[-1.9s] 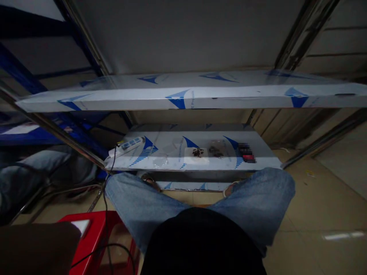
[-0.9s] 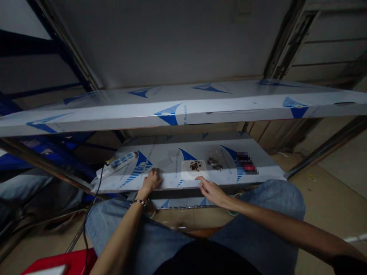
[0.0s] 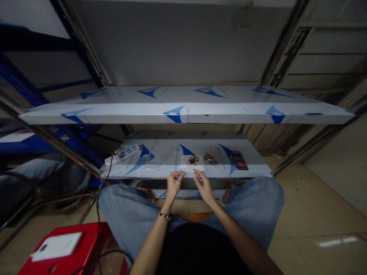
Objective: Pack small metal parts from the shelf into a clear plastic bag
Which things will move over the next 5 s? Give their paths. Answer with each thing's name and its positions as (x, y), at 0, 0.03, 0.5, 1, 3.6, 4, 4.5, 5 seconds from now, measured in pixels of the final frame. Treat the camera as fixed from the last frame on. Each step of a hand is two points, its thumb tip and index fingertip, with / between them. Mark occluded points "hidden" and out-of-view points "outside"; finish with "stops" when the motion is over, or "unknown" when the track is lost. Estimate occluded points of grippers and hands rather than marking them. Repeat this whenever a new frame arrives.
small clear plastic bag: (189, 175) (190, 177) (192, 182) (192, 184) (193, 183) (194, 182) (191, 184) (191, 184)
left hand: (183, 173)/(184, 175) (186, 175)/(186, 178) (194, 182)/(193, 182) (192, 186)/(196, 185) unknown
right hand: (196, 178)/(194, 171) (195, 179)/(193, 171) (193, 182)/(192, 182) (191, 185)/(189, 186) (194, 179)/(193, 179) (196, 178)/(191, 177) (200, 159)/(197, 158) (202, 159)/(199, 159)

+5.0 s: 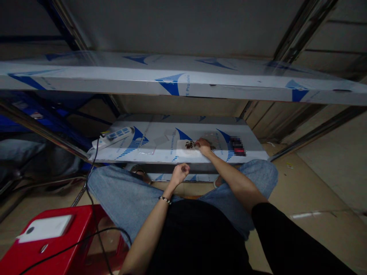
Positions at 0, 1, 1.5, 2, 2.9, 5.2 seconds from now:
small dark metal part: (194, 144) (195, 169) (190, 168) (193, 165) hidden hidden
right hand: (198, 145)/(196, 144) (194, 164)/(195, 164) (191, 169)/(189, 169) (194, 162)/(191, 160) (196, 152)/(196, 153) unknown

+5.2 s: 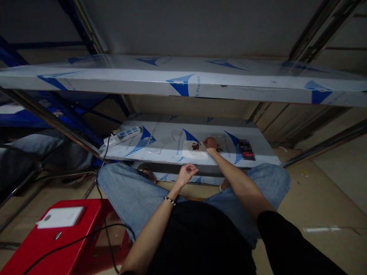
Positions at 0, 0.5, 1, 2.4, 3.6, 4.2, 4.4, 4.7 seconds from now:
small dark metal part: hidden (201, 160) (199, 167) hidden hidden hidden hidden hidden
small dark metal part: hidden hidden hidden hidden hidden (204, 159) (199, 166) (193, 169)
left hand: (199, 170)/(196, 170) (200, 172)/(198, 172) (200, 173)/(199, 173) (191, 162)/(191, 160) (199, 172)/(197, 172) (198, 172)/(197, 171) (198, 175)/(197, 173) (199, 175)/(197, 173)

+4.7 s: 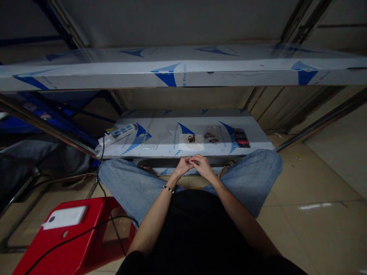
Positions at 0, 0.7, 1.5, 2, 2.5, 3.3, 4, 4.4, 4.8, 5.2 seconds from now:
left hand: (196, 166)/(194, 164) (197, 165)/(197, 164) (193, 155)/(193, 158) (189, 153)/(191, 158) (192, 155)/(191, 159) (193, 156)/(191, 159) stops
right hand: (190, 161)/(189, 162) (191, 160)/(191, 161) (198, 154)/(198, 152) (197, 154)/(196, 157) (196, 154)/(195, 159) (194, 157)/(193, 159) (193, 157)/(193, 160) (194, 156)/(194, 159) (193, 158)/(197, 160) (197, 156)/(198, 158)

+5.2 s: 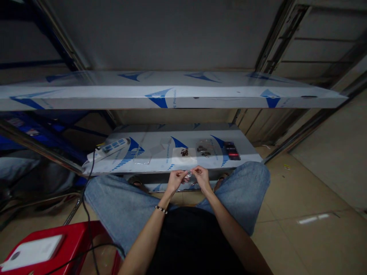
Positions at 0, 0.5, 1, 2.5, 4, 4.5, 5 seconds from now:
small clear plastic bag: (190, 177) (194, 174) (204, 146) stops
small clear plastic bag: hidden hidden hidden (184, 169) (183, 178) (182, 171) (186, 177)
left hand: (188, 171)/(187, 176) (190, 173)/(188, 184) (169, 163)/(171, 168) (183, 172)/(188, 166) (183, 180)/(188, 176) (181, 177)/(185, 173) (188, 181)/(189, 176)
right hand: (190, 169)/(191, 171) (197, 166)/(198, 167) (210, 146)/(214, 141) (185, 167)/(185, 167) (186, 182)/(178, 184) (195, 156)/(193, 151) (189, 153)/(189, 153)

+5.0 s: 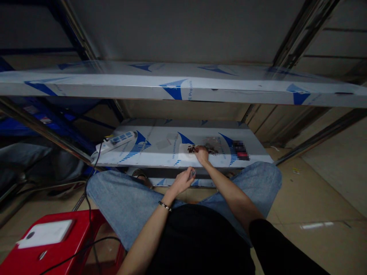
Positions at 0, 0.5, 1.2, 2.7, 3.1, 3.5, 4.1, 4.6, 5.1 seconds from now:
small dark metal part: (194, 150) (197, 161) (191, 164) hidden hidden hidden hidden hidden hidden
small dark metal part: hidden hidden hidden hidden (196, 150) (199, 161) (192, 166) hidden hidden
left hand: (194, 178)/(195, 174) (191, 171)/(191, 168) (189, 171)/(190, 170) (190, 170)/(191, 169) (191, 170)/(192, 169) (191, 170)/(193, 169) (193, 171)/(195, 170) (190, 163)/(193, 163) (184, 161)/(190, 160)
right hand: (196, 150)/(195, 150) (196, 162)/(196, 162) (191, 164)/(193, 165) unknown

